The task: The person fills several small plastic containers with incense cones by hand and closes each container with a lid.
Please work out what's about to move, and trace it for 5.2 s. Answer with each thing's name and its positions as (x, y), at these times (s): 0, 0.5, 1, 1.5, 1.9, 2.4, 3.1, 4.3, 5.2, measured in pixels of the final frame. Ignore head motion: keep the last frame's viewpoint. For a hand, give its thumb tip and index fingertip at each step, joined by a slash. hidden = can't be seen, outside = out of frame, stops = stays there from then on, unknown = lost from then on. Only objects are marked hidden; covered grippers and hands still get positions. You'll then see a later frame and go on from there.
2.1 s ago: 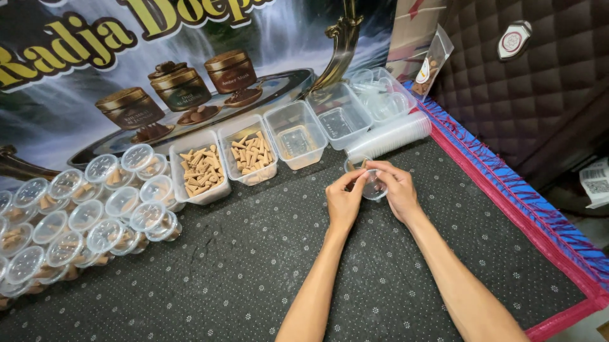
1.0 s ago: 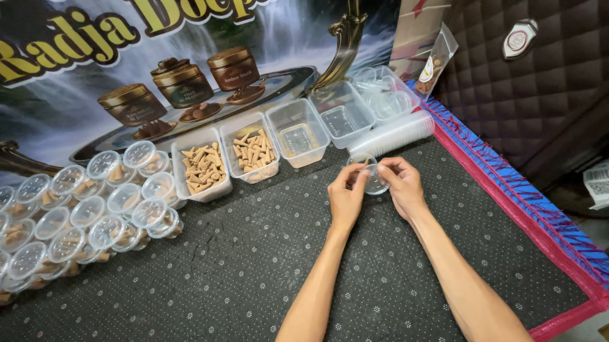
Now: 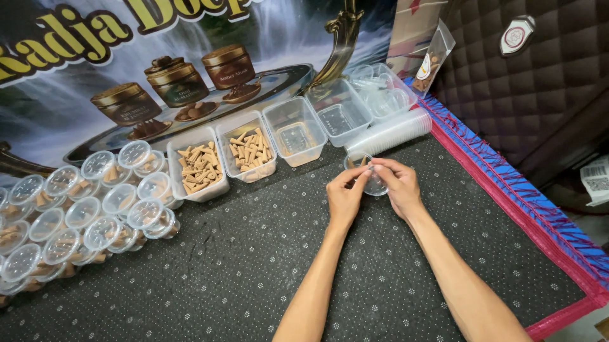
small clear plastic cup with incense cones: (359, 161) (359, 161) (359, 161) (359, 161) (359, 161) (359, 161) (359, 161) (361, 173) (359, 165)
round clear plastic lid: (375, 181) (374, 182) (372, 178) (374, 177) (375, 180) (373, 178) (374, 178) (362, 167) (360, 159)
left hand: (370, 172)/(370, 167) (366, 171)/(366, 166) (362, 169)/(363, 162) (372, 173)/(369, 160) (369, 172)/(368, 165) (365, 170)/(365, 164) (364, 171)/(365, 164) (368, 181)/(353, 162) (367, 173)/(346, 148)
right hand: (377, 167)/(374, 159) (374, 166)/(370, 156) (377, 165)/(378, 159) (376, 166)/(377, 160) (378, 166)/(373, 157) (377, 165)/(377, 155) (379, 164)/(377, 154) (365, 174)/(358, 158) (372, 163)/(376, 156)

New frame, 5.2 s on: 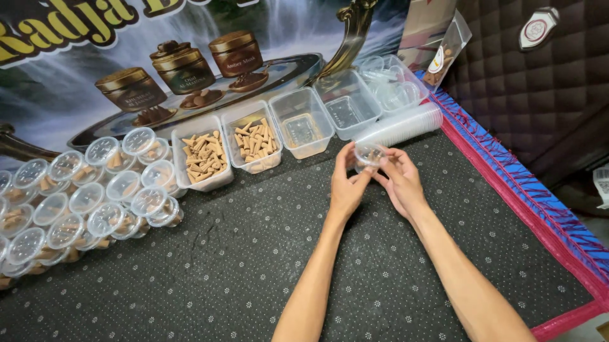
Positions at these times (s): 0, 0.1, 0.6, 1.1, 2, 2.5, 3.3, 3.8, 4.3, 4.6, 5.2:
small clear plastic cup with incense cones: (367, 160) (366, 162) (367, 168) (367, 175) stops
round clear plastic lid: (368, 153) (367, 157) (368, 163) (369, 171) (369, 166) (368, 169) (366, 168) (372, 172) (364, 172) stops
left hand: (374, 168)/(354, 142) (368, 163)/(350, 147) (365, 166)/(356, 146) (358, 161)/(362, 151) (366, 169)/(363, 149) (357, 160)/(362, 156) (364, 170)/(361, 151) (363, 163)/(366, 156) (353, 159)/(354, 163) (366, 169)/(363, 154) (365, 166)/(365, 157)
right hand: (380, 157)/(384, 151) (374, 162)/(379, 152) (365, 175)/(372, 151) (363, 178)/(367, 152) (364, 179)/(372, 149) (361, 180)/(368, 154) (361, 177)/(367, 153) (359, 187)/(366, 153) (360, 181)/(363, 155) (362, 175)/(365, 153) (360, 180)/(365, 153)

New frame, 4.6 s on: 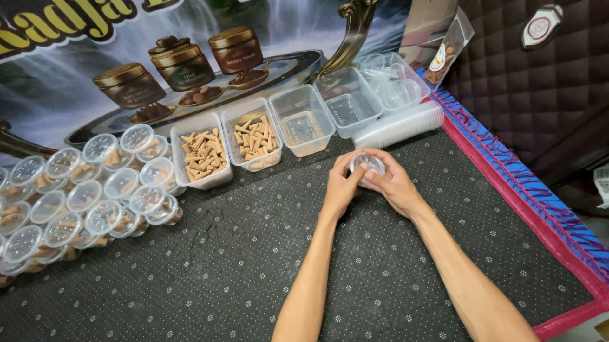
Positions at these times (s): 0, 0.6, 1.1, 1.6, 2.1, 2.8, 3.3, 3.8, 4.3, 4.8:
small clear plastic cup with incense cones: (366, 170) (366, 171) (364, 170) (362, 167) (368, 172) (368, 169) (369, 168) (365, 170) (220, 207) (50, 214)
round clear plastic lid: (367, 165) (367, 167) (365, 166) (363, 162) (370, 168) (369, 165) (369, 164) (367, 165) (218, 197) (44, 205)
left hand: (366, 166)/(363, 151) (365, 163)/(364, 154) (353, 157)/(354, 156) (356, 159)/(349, 148) (362, 159)/(361, 153) (357, 156)/(358, 152) (362, 163)/(356, 148) (352, 154)/(352, 150) (193, 227)/(195, 203) outside
right hand: (362, 173)/(365, 150) (360, 177)/(365, 150) (358, 177)/(362, 154) (365, 171)/(369, 156) (359, 182)/(365, 152) (359, 179)/(365, 152) (361, 177)/(370, 151) (355, 188)/(361, 152) (209, 227)/(198, 201) (12, 246)/outside

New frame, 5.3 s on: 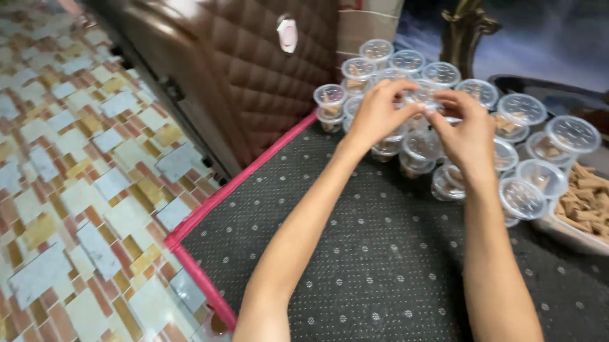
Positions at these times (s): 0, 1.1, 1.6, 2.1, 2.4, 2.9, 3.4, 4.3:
small clear plastic cup with incense cones: (419, 105) (453, 130) (431, 106) stops
round clear plastic lid: (421, 96) (455, 124) (431, 97) stops
left hand: (423, 107)/(419, 88) (481, 132)/(481, 119) outside outside outside outside outside outside
right hand: (426, 111)/(434, 97) (483, 140)/(485, 124) outside outside outside outside outside outside

